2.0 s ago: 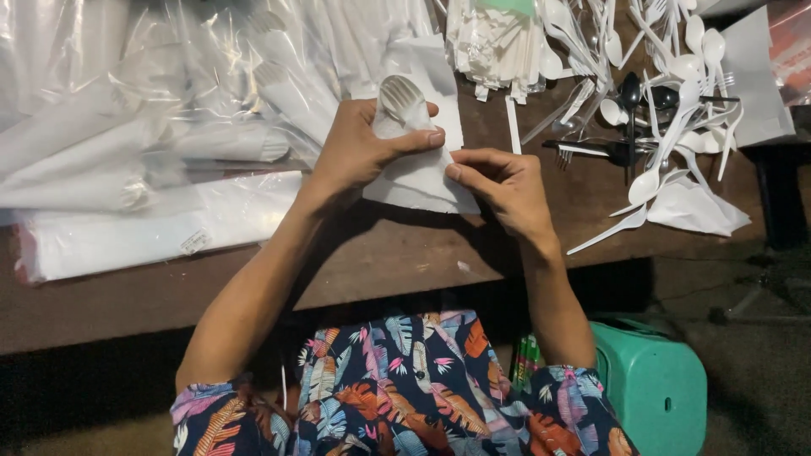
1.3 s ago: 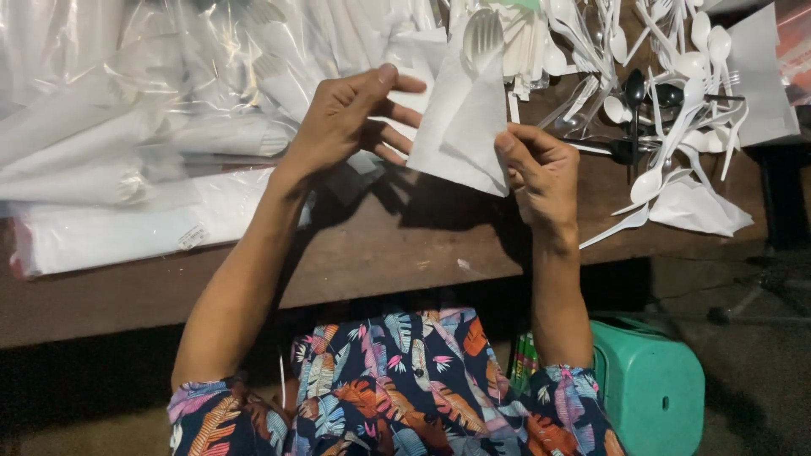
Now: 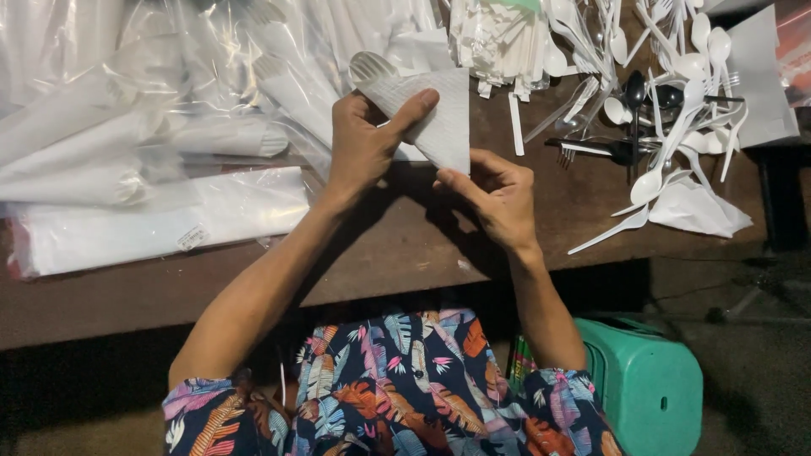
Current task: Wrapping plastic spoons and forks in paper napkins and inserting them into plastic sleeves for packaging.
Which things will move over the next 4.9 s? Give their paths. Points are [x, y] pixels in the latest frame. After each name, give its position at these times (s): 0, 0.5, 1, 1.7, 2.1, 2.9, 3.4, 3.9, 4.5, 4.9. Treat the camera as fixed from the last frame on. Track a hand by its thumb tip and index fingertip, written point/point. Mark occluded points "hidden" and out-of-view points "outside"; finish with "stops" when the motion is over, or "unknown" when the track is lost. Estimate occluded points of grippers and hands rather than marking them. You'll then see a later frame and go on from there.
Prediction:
plastic spoon and fork in white napkin: [418, 114] [404, 104] [405, 116] [434, 131] [432, 127] [462, 127] [488, 167] [489, 174] [486, 168] [486, 168]
left hand: [430, 96]/[419, 113] [419, 83]/[402, 113] [438, 107]/[413, 109] [446, 134]/[442, 101] [442, 119]/[432, 95] [442, 123]/[432, 105] [476, 181]/[480, 159] [488, 216]/[499, 171] [440, 188]/[453, 150] [279, 234]/[275, 204]
right hand: [443, 175]/[445, 156] [469, 160]/[468, 141] [426, 160]/[435, 133] [438, 162]/[432, 149] [438, 160]/[434, 139] [456, 158]/[456, 148] [490, 188]/[498, 168] [492, 190]/[500, 165] [474, 179]/[488, 150] [294, 220]/[288, 197]

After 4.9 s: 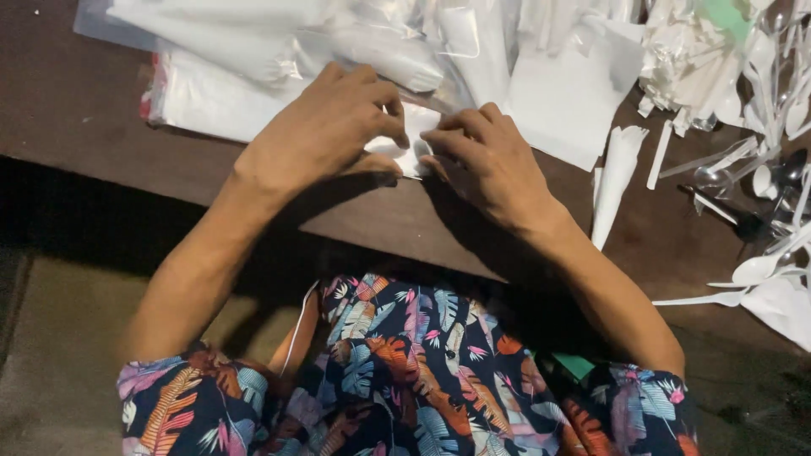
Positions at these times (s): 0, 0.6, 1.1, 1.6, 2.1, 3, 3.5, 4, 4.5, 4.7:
clear plastic sleeve: hidden [429, 133] [593, 181] [611, 184] [605, 189] [655, 224] [643, 225] [644, 211] [648, 201] [647, 171]
left hand: [399, 174]/[406, 143] [456, 107]/[459, 90] [688, 182]/[664, 163] [664, 176]/[661, 164] [650, 191]/[649, 168] [672, 206]/[680, 202] [671, 213]/[671, 209] [666, 229]/[688, 193] [679, 185]/[687, 180] [679, 154]/[681, 145]
right hand: [424, 167]/[425, 141] [484, 116]/[483, 72] [701, 162]/[697, 151] [704, 173]/[677, 188] [668, 185]/[690, 169] [715, 244]/[700, 229] [712, 208]/[738, 190] [694, 212]/[721, 202] [727, 206]/[734, 198] [671, 180]/[670, 169]

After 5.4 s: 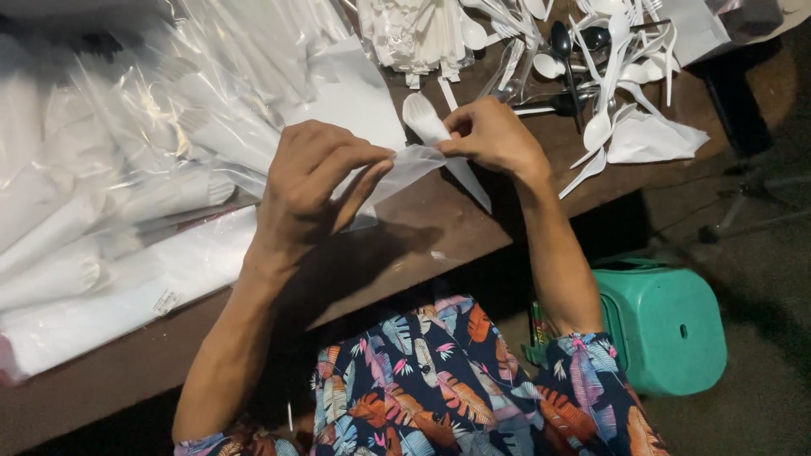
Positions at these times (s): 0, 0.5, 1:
plastic spoon and fork in white napkin: [445, 147] [591, 58] [590, 66]
right hand: [438, 151]/[438, 140] [579, 64]/[609, 24] [560, 82]/[598, 63]

